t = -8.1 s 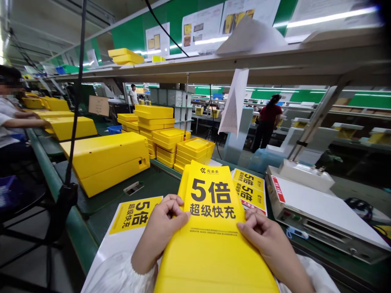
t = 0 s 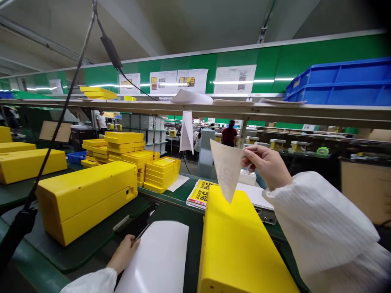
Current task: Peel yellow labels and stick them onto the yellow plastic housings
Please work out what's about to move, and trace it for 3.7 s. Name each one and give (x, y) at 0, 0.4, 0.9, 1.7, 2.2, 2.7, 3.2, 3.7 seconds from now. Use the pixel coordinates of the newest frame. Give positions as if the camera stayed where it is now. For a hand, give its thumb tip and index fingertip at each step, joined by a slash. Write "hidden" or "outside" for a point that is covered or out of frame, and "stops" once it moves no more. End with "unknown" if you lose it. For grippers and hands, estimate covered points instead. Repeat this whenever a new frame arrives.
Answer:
yellow printed label: (227, 168) (217, 186) (252, 173) (239, 202) (239, 208) stops
white label backing sheet: (156, 260) (183, 225) stops
left hand: (141, 233)/(138, 237) (180, 195)/(190, 203) (232, 197)/(219, 189) (224, 207)/(213, 213) (225, 211)/(213, 217) stops
right hand: (243, 150)/(243, 154) (268, 231)/(253, 219) (282, 218)/(284, 217) (263, 222)/(271, 236) (262, 226)/(273, 241) stops

